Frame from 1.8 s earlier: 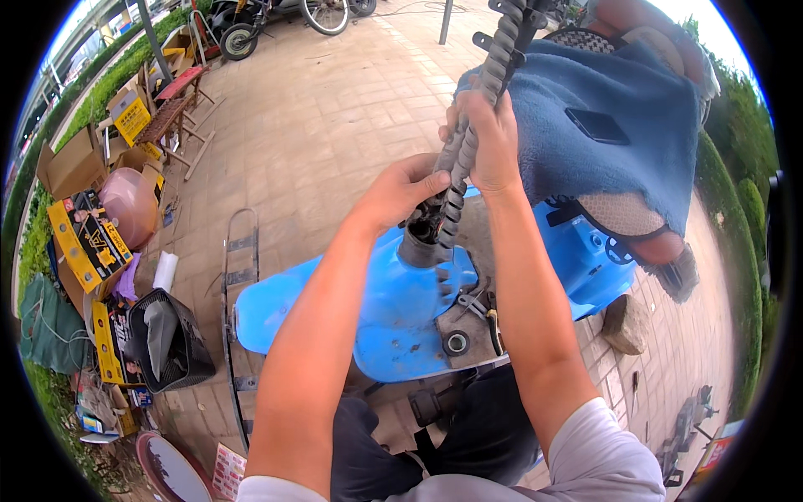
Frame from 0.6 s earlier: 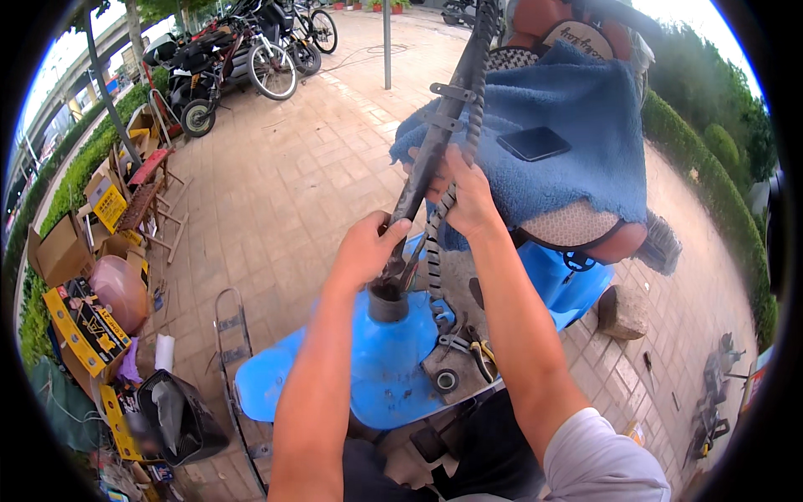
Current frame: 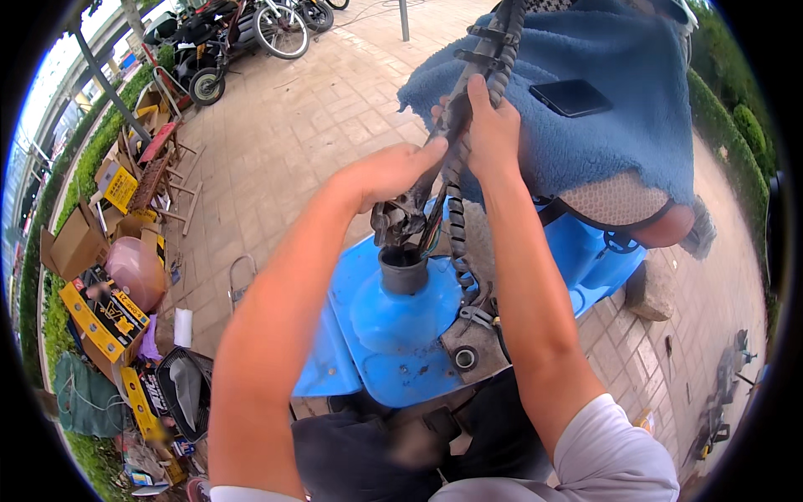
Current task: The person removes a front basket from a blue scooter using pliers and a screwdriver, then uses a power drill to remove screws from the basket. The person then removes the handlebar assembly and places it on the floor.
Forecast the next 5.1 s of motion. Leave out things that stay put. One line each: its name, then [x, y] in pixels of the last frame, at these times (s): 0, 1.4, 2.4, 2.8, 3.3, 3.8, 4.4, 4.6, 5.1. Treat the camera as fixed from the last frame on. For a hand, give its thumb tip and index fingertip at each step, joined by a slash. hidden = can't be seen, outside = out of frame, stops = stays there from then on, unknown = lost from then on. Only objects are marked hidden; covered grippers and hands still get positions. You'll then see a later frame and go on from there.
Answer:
black handlebar and steering column assembly: [474, 73] [448, 75] [418, 58] [396, 60] [352, 75] [203, 188] [227, 282] [248, 280] [263, 281]
cable bundle with gray spiral wrap: [494, 94] [466, 130] [461, 137] [458, 122] [417, 133] [302, 152] [284, 247] [296, 250] [306, 258]
ribbed black rubber boot: [403, 271] [403, 271] hidden hidden [387, 288] [398, 274] [383, 267] [379, 264] [376, 268]
left hand: [443, 140]/[432, 180] [431, 150]/[397, 179] [417, 201]/[390, 218] [410, 193]/[382, 213] [379, 178]/[365, 216] [252, 266]/[251, 281] [276, 342]/[282, 350] [292, 341]/[296, 349] [303, 344]/[305, 350]
right hand: [474, 78]/[459, 87] [472, 54]/[453, 74] [399, 280]/[397, 258] [395, 281]/[404, 267] [394, 323]/[404, 305] [389, 290]/[404, 246] [375, 277]/[380, 257] [374, 274]/[379, 255] [371, 282]/[375, 264]

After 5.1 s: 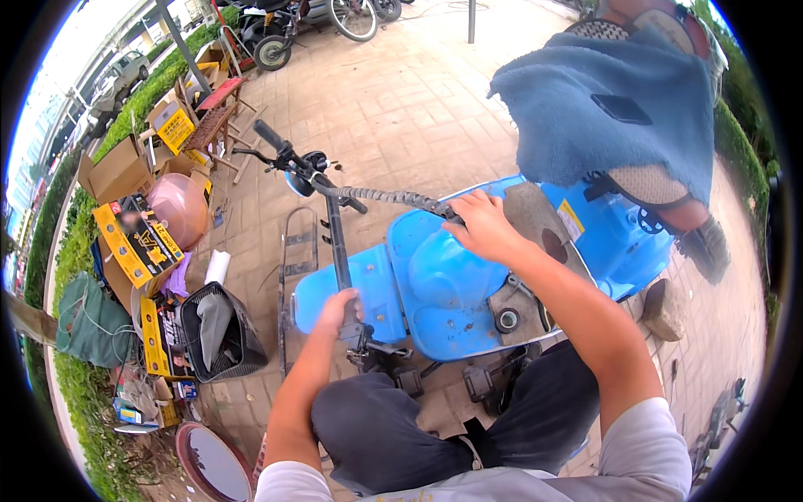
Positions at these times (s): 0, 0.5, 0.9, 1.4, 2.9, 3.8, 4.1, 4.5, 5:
black handlebar and steering column assembly: [334, 220] [337, 255] [377, 274] stops
cable bundle with gray spiral wrap: [391, 197] [387, 213] [397, 210] [413, 214] [422, 208] [379, 219] [387, 223] [377, 223] [432, 227]
ribbed black rubber boot: [454, 215] [452, 217] [477, 220] [470, 220] [464, 215] [418, 222] [428, 222] [407, 222] [399, 227]
left hand: [355, 290]/[355, 296] [383, 320]/[381, 328] [391, 247]/[380, 237] [423, 233]/[414, 213] [440, 211]/[437, 204] [407, 228]/[402, 195] [385, 233]/[390, 217] [390, 231]/[386, 221] [394, 253]/[390, 214]
right hand: [446, 227]/[451, 214] [444, 230]/[449, 215] [481, 222]/[485, 187] [480, 227]/[477, 203] [465, 239]/[463, 204] [431, 221]/[431, 204] [448, 227]/[446, 199] [427, 240]/[415, 206] [440, 237]/[441, 216]

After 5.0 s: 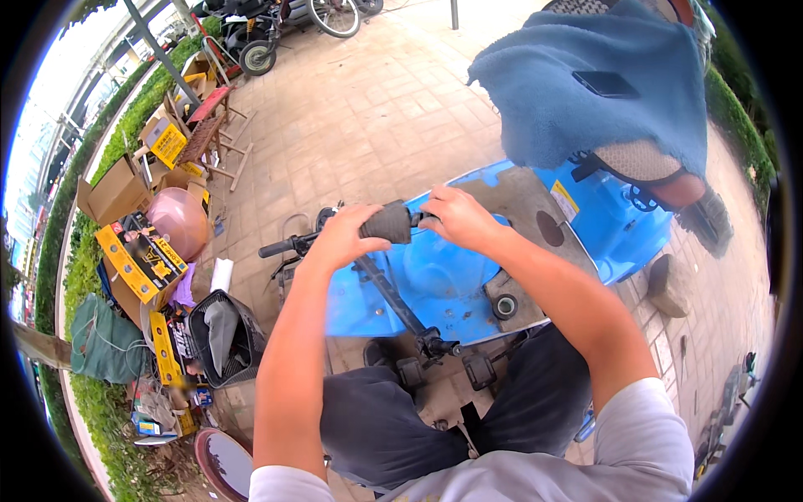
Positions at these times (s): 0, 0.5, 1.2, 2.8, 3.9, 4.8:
cable bundle with gray spiral wrap: [420, 220] [390, 208] [395, 233] [393, 229] [423, 222] [384, 224]
ribbed black rubber boot: [386, 223] [337, 223] [376, 221] [357, 228] hidden [346, 248]
yellow-handled pliers: [543, 287] [543, 287] [543, 287] [543, 287] [543, 287] [558, 269]
left hand: [385, 249]/[378, 210] [391, 226]/[376, 207] [398, 234]/[385, 232] [402, 238]/[399, 221] [442, 224]/[438, 213] [433, 371]/[420, 313]
right hand: [429, 229]/[428, 208] [437, 185]/[438, 167] [483, 251]/[472, 226] [456, 241]/[455, 244] [490, 258]/[497, 254] [551, 281]/[560, 273]

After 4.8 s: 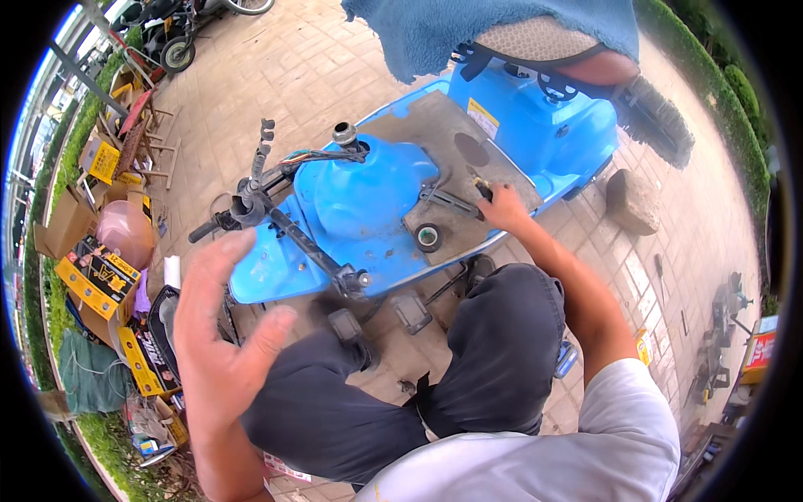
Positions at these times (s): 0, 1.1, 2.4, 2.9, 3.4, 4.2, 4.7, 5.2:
yellow-handled pliers: [483, 188] hidden hidden hidden hidden [562, 305] stops
silver locking pliers: [449, 201] [434, 193] hidden hidden hidden hidden [556, 307] [556, 307]
round black ring nut: [428, 237] [428, 237] [428, 237] [499, 223] hidden hidden [550, 286] [550, 286]
gray floor mat with cutout: [462, 169] [462, 169] [462, 169] [462, 169] [462, 169] [456, 184] [530, 150] [668, 274]
left hand: [281, 307]/[245, 240] [285, 268]/[276, 258] [320, 281]/[310, 268] [355, 302]/[352, 278] [317, 330]/[320, 296] [420, 226]/[406, 231] [434, 216]/[434, 221] [413, 186]/[411, 189]
right hand: [482, 204]/[492, 195] [456, 205]/[449, 197] [441, 228]/[437, 209] [497, 244]/[508, 229] [542, 304]/[550, 300] [509, 177]/[515, 177] [591, 135]/[591, 131] [712, 284]/[711, 280]

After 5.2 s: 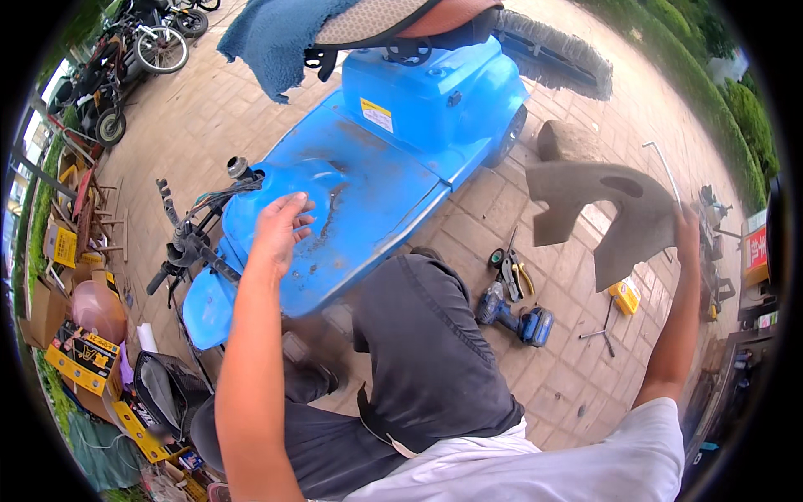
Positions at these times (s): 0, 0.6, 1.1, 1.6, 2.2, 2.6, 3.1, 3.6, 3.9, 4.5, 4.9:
black handlebar and steering column assembly: [217, 264] [217, 264] [219, 267] [211, 283] [210, 272] [214, 258] [213, 268] [215, 259] [221, 259] [221, 239] [221, 232]
silver locking pliers: [509, 277] [509, 277] [508, 277] [507, 276] [502, 281] [502, 281] [503, 287] [497, 283] [492, 285] [497, 296] [497, 296]
gray floor mat with cutout: [621, 207] [622, 194] [577, 213] [580, 225] stops
large silver hex key: [665, 169] [669, 232] [588, 230] [535, 232] stops
blue cordless power drill: [512, 318] [512, 318] [512, 318] [512, 318] [517, 304] [510, 316] [496, 351] stops
left hand: [303, 197]/[307, 199] [224, 282]/[226, 276] [269, 300]/[262, 292] [250, 336]/[244, 330] [253, 307]/[252, 304] [255, 299]/[252, 298] [256, 299]/[253, 297] [263, 298]/[257, 296] [265, 294]/[261, 290] [263, 291]/[260, 286] [257, 291]/[252, 284]
right hand: [674, 202]/[674, 199] [655, 244]/[653, 249] [582, 255]/[590, 250] [512, 292]/[515, 289] [497, 304]/[504, 300] [493, 332]/[502, 309] [503, 320]/[503, 318] [501, 298]/[498, 299] [494, 296]/[496, 298] [494, 302]/[493, 300] [528, 315]/[528, 316]

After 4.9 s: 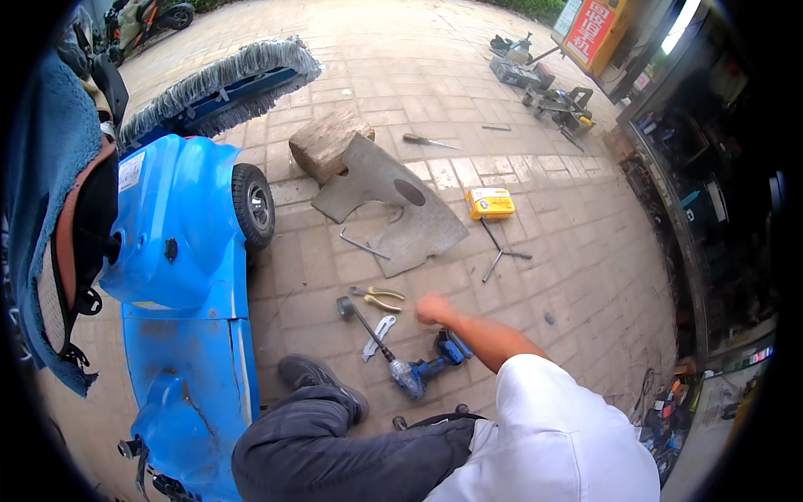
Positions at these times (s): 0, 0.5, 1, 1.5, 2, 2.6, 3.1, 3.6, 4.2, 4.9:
black handlebar and steering column assembly: [169, 487] [171, 487] [180, 500] outside outside stops
gray floor mat with cutout: [393, 203] [395, 205] [433, 254] hidden hidden hidden hidden hidden hidden hidden
small dark hex key: hidden hidden [473, 268] [152, 404] [215, 414] [223, 423] [238, 431] [236, 442] [237, 427] hidden
left hand: outside outside outside/[204, 500] outside outside outside outside [228, 463]/[214, 454] [233, 440]/[231, 439] [175, 501]/[170, 494]
right hand: [421, 311]/[422, 310] [451, 231]/[449, 229] [481, 274]/[481, 271] [163, 419]/[165, 410] [229, 432]/[233, 427] [236, 436]/[238, 434] [239, 438]/[239, 434] [243, 437]/[242, 428] [247, 431]/[247, 422] [238, 420]/[240, 418]

